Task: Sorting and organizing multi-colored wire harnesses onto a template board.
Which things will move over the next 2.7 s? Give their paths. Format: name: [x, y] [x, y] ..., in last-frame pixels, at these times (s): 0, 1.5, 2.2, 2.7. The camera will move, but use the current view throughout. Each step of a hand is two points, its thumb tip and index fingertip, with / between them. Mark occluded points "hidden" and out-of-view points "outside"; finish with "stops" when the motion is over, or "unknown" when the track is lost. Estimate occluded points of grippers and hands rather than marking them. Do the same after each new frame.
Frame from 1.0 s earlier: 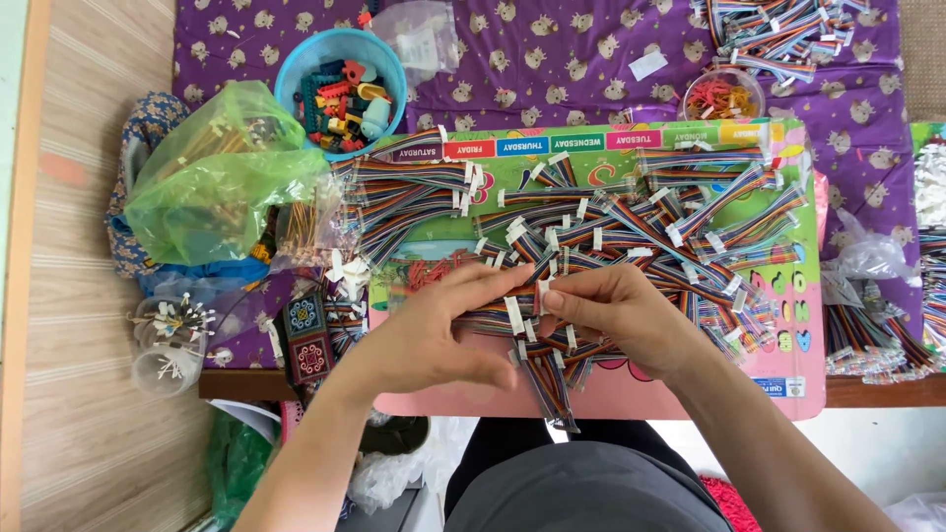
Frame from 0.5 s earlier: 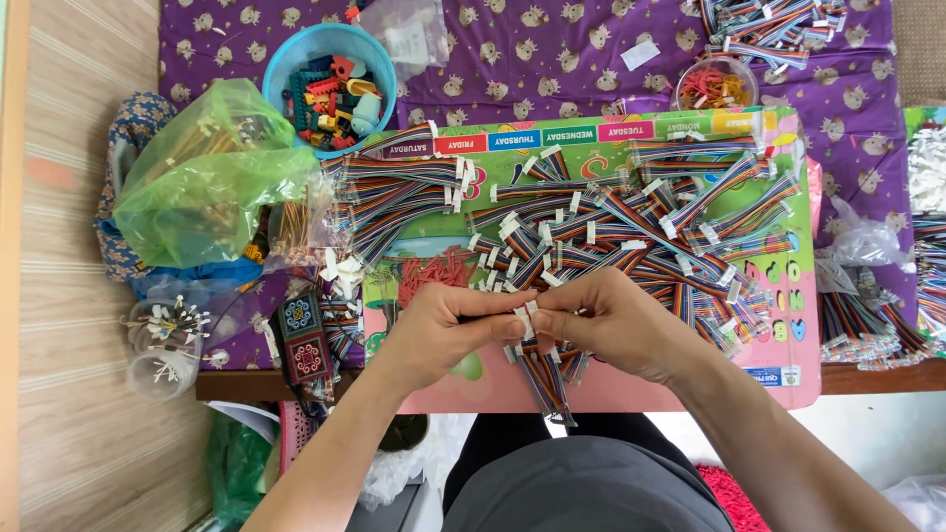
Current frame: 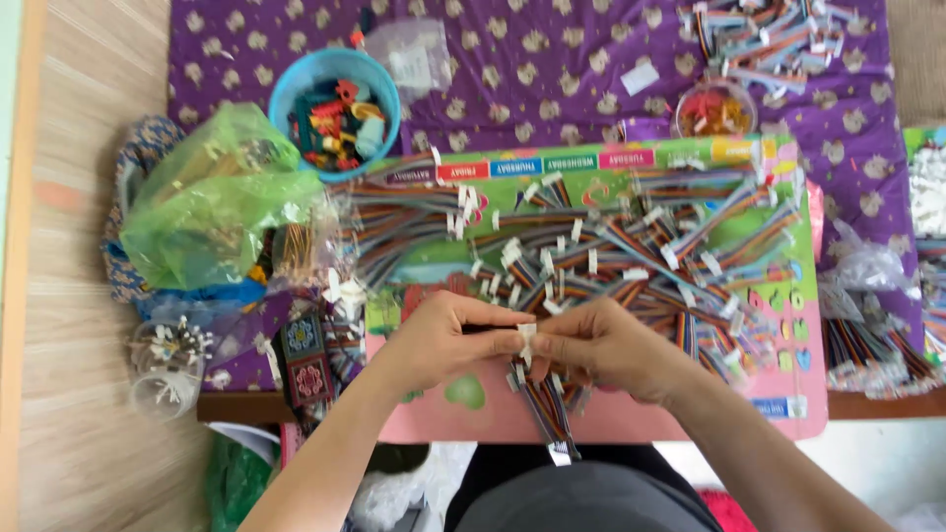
multi-colored wire harness with white connectors: hidden [445, 273] [450, 293] [484, 353]
left hand: [521, 341]/[528, 314] [434, 293]/[428, 281] [486, 307]/[491, 294] [507, 359]/[515, 317]
right hand: [541, 344]/[528, 361] [580, 172]/[550, 160] [517, 319]/[514, 310] [529, 333]/[515, 328]

